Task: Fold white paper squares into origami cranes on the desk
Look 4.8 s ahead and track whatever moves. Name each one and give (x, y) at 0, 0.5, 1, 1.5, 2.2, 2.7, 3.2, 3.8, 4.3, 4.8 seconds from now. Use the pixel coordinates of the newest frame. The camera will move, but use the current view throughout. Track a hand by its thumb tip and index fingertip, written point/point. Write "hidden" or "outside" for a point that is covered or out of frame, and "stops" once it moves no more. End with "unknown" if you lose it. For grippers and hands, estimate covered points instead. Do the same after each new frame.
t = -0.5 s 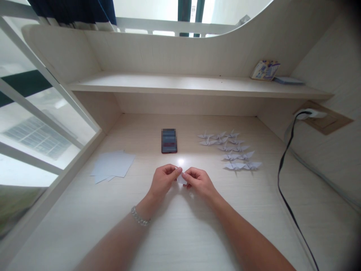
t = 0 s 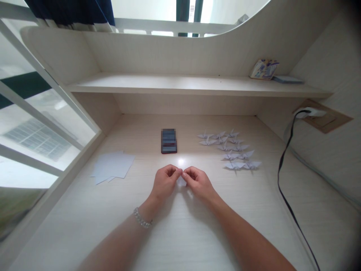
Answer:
white origami paper, partly folded: (181, 180) (180, 178) (182, 171) (177, 168) (180, 175) (182, 171) (182, 170) (182, 174) stops
left hand: (182, 171)/(181, 176) (179, 168)/(178, 173) (183, 172)/(181, 173) (175, 165)/(173, 169) (178, 167)/(179, 172) (184, 172)/(184, 170) (183, 171)/(184, 168) (181, 169)/(180, 169) stops
right hand: (183, 174)/(184, 178) (184, 173)/(184, 177) (182, 175)/(184, 176) (184, 172)/(183, 175) (183, 173)/(183, 178) (187, 170)/(185, 173) stops

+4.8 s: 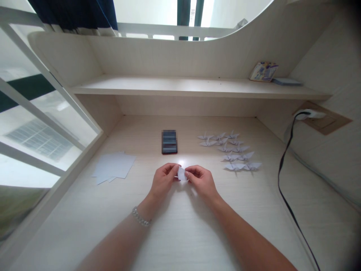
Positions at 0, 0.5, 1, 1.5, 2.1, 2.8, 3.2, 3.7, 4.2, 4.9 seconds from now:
left hand: (179, 168)/(181, 168) (180, 169)/(184, 165) (179, 168)/(183, 165) (180, 169)/(183, 167) (180, 168)/(184, 170) (179, 167)/(181, 168) (182, 170)/(182, 169) (183, 172)/(183, 169) stops
right hand: (186, 173)/(185, 171) (186, 174)/(183, 168) (185, 174)/(182, 167) (185, 175)/(184, 170) (185, 176)/(185, 174) (182, 182)/(182, 179) (188, 177)/(185, 175) (184, 174)/(185, 173) (185, 172)/(185, 174) (183, 177)/(183, 175)

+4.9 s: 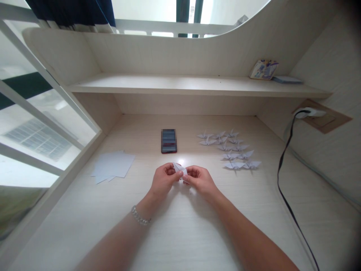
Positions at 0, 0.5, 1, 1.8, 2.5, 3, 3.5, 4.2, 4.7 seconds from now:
left hand: (184, 173)/(182, 168) (185, 173)/(181, 167) (185, 174)/(181, 168) (179, 168)/(181, 169) (178, 169)/(180, 167) (179, 170)/(176, 166) (184, 173)/(179, 168) stops
right hand: (182, 176)/(183, 174) (185, 170)/(186, 175) (186, 169)/(186, 174) (183, 175)/(184, 175) (187, 177)/(185, 175) (186, 171)/(187, 167) (189, 167)/(189, 176) (189, 168)/(187, 172) (185, 172)/(188, 163)

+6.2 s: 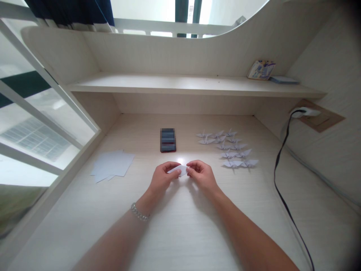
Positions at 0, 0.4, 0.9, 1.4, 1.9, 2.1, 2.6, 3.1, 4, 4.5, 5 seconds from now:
left hand: (182, 170)/(181, 167) (182, 170)/(180, 170) (182, 171)/(181, 171) (181, 164)/(181, 166) (181, 167)/(180, 168) (179, 167)/(179, 167) (179, 168)/(179, 170) (176, 165)/(175, 165) (179, 172)/(178, 168) stops
right hand: (187, 168)/(187, 167) (190, 165)/(190, 163) (185, 169)/(185, 173) (181, 163)/(183, 166) (181, 167)/(182, 170) (180, 167)/(181, 171) (180, 170)/(182, 175) (183, 165)/(182, 168) (184, 171)/(182, 167) (184, 172)/(181, 168) (183, 174)/(180, 172)

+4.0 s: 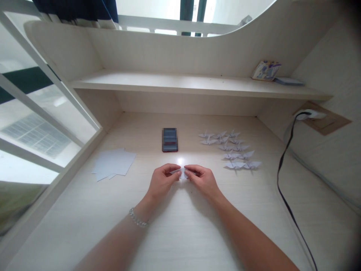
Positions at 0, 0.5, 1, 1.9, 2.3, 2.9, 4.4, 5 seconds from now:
left hand: (182, 172)/(181, 168) (181, 172)/(181, 167) (182, 174)/(182, 172) (184, 175)/(183, 174) (183, 175)/(183, 174) (182, 177)/(184, 175) (181, 174)/(181, 170) (182, 176)/(181, 172)

